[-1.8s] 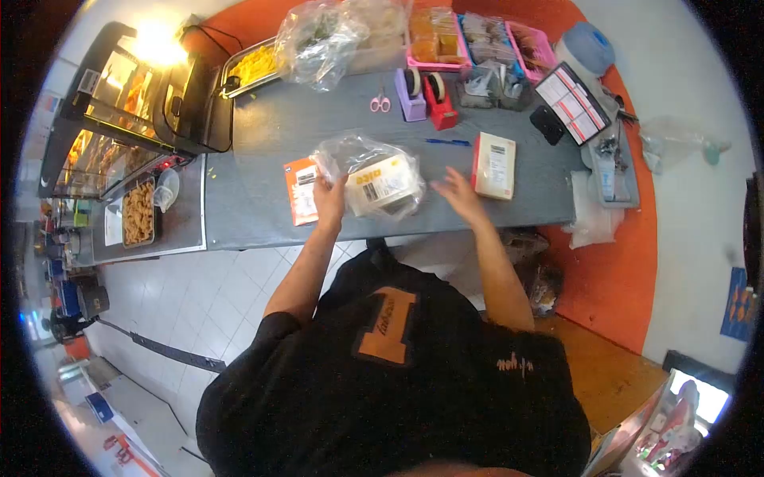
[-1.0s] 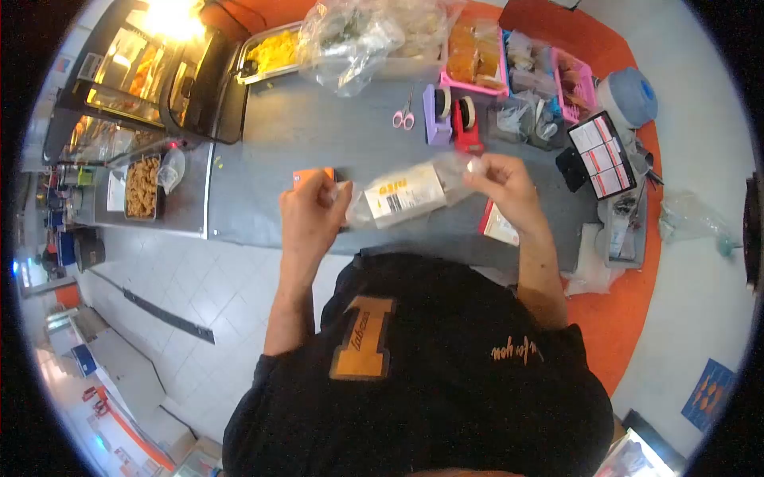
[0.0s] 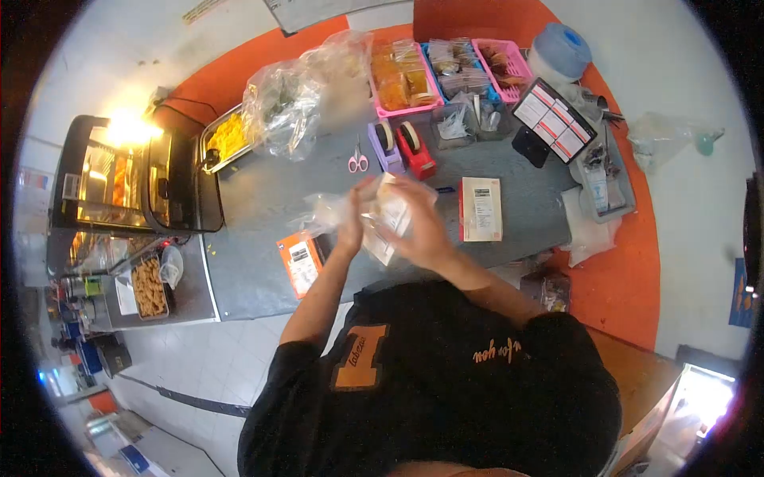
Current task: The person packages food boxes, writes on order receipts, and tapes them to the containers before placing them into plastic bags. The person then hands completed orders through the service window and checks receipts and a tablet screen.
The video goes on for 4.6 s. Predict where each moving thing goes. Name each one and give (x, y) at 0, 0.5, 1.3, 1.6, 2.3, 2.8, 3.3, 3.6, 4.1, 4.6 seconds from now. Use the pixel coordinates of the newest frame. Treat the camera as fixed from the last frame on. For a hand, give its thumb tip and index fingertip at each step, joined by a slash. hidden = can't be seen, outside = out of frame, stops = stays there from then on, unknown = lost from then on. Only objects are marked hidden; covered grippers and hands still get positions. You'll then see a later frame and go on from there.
white food box with yellow logo: (389, 221) (452, 204) (395, 243) (384, 248) (367, 257) stops
clear plastic bag: (361, 215) (418, 173) (377, 239) (382, 258) (349, 257) (347, 257) (345, 254) stops
thin white cable tie: hidden hidden (476, 101) (383, 200) (375, 269) (370, 258) stops
left hand: (361, 192)/(370, 179) (386, 160)/(368, 131) (375, 260)/(372, 254) (367, 266)/(370, 258) (368, 253)/(372, 253) stops
right hand: (384, 232)/(389, 192) (440, 194)/(430, 171) (452, 108)/(453, 109) (392, 179)/(390, 178) (378, 263)/(378, 265) (374, 247)/(377, 247) (373, 251)/(375, 251) (377, 258)/(377, 256) (374, 247)/(375, 248) (374, 250)/(375, 251)

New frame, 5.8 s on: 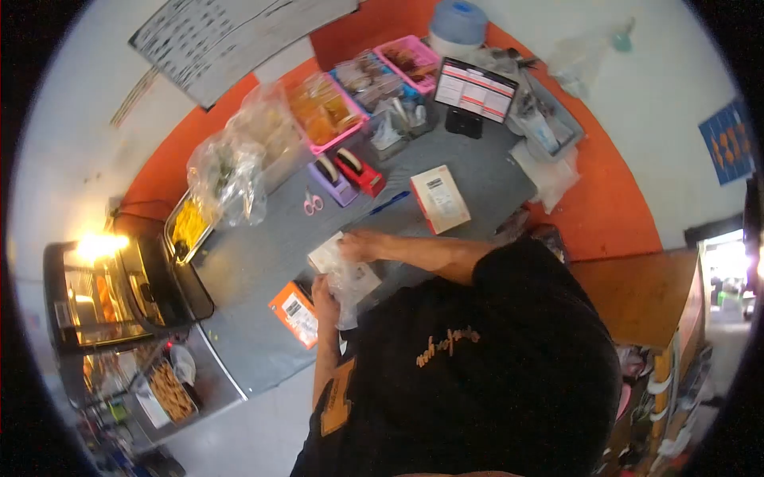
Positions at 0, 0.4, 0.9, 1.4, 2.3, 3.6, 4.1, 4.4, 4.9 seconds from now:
white food box with yellow logo: (344, 267) (299, 244) (291, 249) stops
clear plastic bag: (346, 280) (282, 244) (279, 252) stops
clear plastic bag: hidden hidden hidden (577, 178) (687, 231) (570, 406) (568, 410) (573, 416) (574, 417)
left hand: (334, 284)/(332, 277) (285, 251)/(282, 251) (443, 202)/(435, 185) (558, 185)/(562, 165) (560, 188)/(563, 167) (560, 408)/(572, 386) (565, 404)/(578, 383) (575, 400)/(586, 388) (565, 423)/(566, 415)
right hand: (346, 260)/(347, 252) (488, 152)/(489, 151) (552, 188)/(547, 190) (587, 186)/(582, 185) (673, 253)/(669, 248) (545, 473)/(541, 470) (607, 414)/(615, 409) (614, 409)/(620, 404) (610, 412)/(612, 408)

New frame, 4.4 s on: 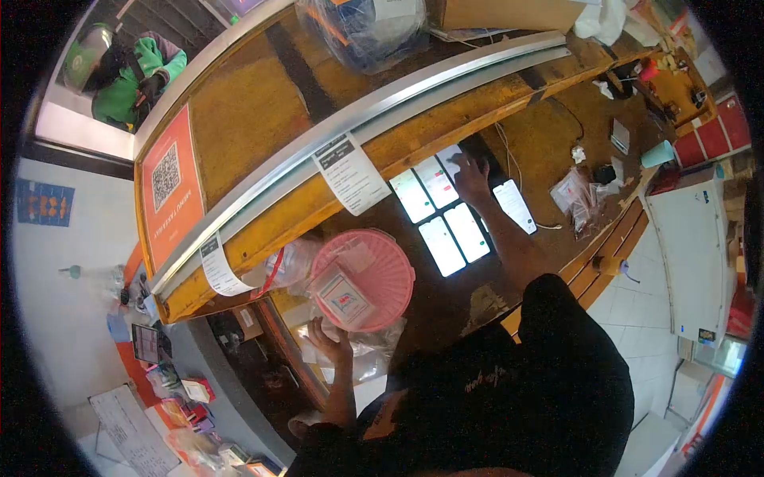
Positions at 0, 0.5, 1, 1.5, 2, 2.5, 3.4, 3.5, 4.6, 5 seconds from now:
clear plastic bag: (356, 346) (355, 348) (366, 348) (349, 363) stops
long printed receipt strip: hidden hidden hidden hidden (425, 146) (411, 313) (237, 354) (248, 351) (292, 227) (319, 263)
left hand: (345, 327)/(321, 318) (381, 343)/(359, 348) (405, 342)/(385, 345) (411, 397)/(394, 403) (417, 374)/(406, 374) (348, 311)/(350, 265) (130, 385)/(123, 364) (138, 374)/(132, 349) (314, 263)/(281, 220) (322, 292)/(315, 275)
right hand: (458, 176)/(454, 160) (454, 193)/(449, 186) (509, 230)/(503, 216) unknown

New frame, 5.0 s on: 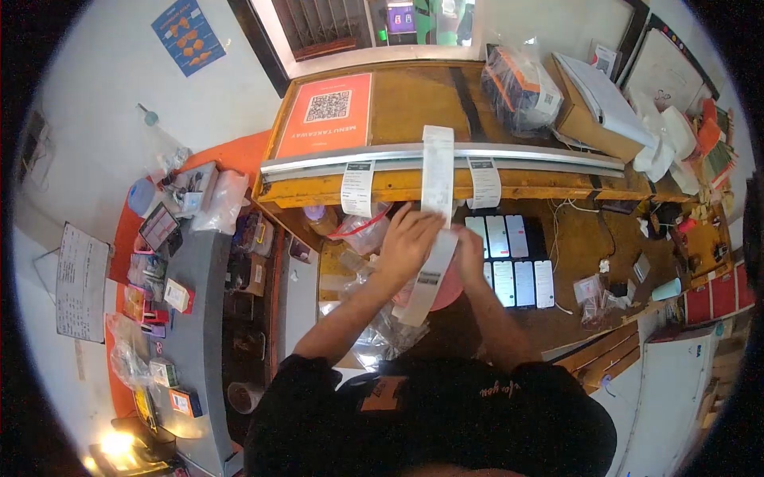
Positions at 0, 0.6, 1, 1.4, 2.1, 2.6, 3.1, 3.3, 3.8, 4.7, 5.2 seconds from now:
long printed receipt strip: (436, 221) (425, 249) (474, 291) (489, 263) (454, 182) (473, 233) (484, 210) (456, 182) (459, 168) (452, 192) (449, 246)
left hand: (433, 236)/(440, 220) (413, 199)/(416, 168) (432, 208)/(424, 171) (497, 202)/(496, 197) (462, 211)/(465, 178) (464, 267)/(472, 252) (477, 164)/(489, 173) (450, 111)/(449, 115) (470, 223)/(471, 187) (449, 245)/(461, 230) (481, 204)/(457, 164)
right hand: (456, 228)/(445, 226) (428, 249)/(423, 245) (501, 258)/(510, 242) (496, 260)/(523, 234) (450, 229)/(444, 228) (486, 227)/(467, 228) (483, 236)/(484, 222) (464, 241)/(476, 225) (464, 219)/(465, 211) (471, 235)/(469, 224) (452, 244)/(446, 245)

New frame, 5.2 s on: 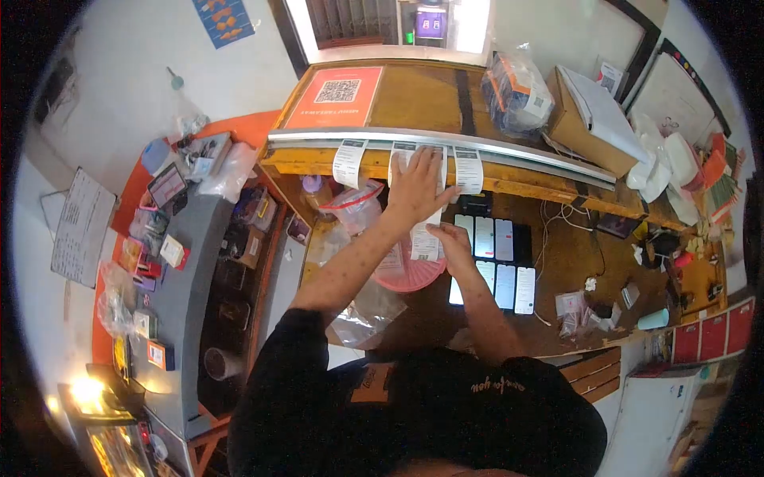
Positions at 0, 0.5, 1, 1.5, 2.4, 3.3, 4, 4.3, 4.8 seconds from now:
long printed receipt strip: (426, 227) (504, 209) (195, 388) (138, 436) (104, 453) hidden hidden hidden hidden
left hand: (458, 189)/(441, 150) (459, 275)/(448, 252) outside outside/(221, 465) unknown
right hand: (430, 228)/(425, 228) (504, 224)/(513, 198) (198, 413)/(178, 390) (140, 450)/(121, 433) unknown

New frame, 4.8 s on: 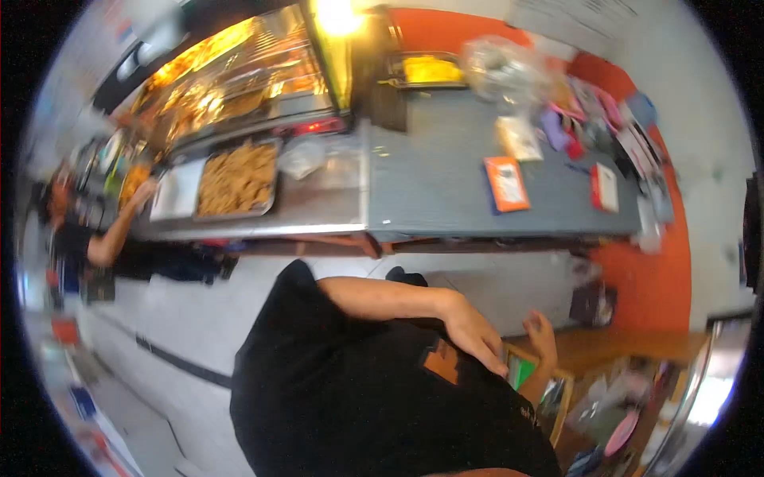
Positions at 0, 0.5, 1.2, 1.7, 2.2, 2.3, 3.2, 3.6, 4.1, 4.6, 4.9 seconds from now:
clear plastic bag: (593, 408) (593, 408) hidden hidden hidden hidden (601, 401) (649, 392) (679, 314) (629, 258) (539, 261)
orange food box: (506, 184) (506, 184) (546, 189) (573, 188) stops
left hand: (501, 374)/(483, 375) (576, 229)/(565, 235) (556, 210)/(548, 181) (583, 197)/(572, 177) (633, 192)/(635, 179) (642, 206)/(645, 193) (630, 273)/(634, 272) (638, 303)/(638, 304) (665, 308)/(661, 316) (598, 261)/(596, 264) (473, 284)/(476, 281)
right hand: (524, 323)/(532, 311) (562, 268)/(566, 260) (602, 192)/(610, 180) (668, 233)/(666, 233) (658, 237)/(657, 241) (659, 243)/(657, 248) (609, 402)/(614, 409) (662, 399)/(661, 402) (698, 300)/(690, 293) (667, 239)/(651, 233) (572, 195)/(559, 193)

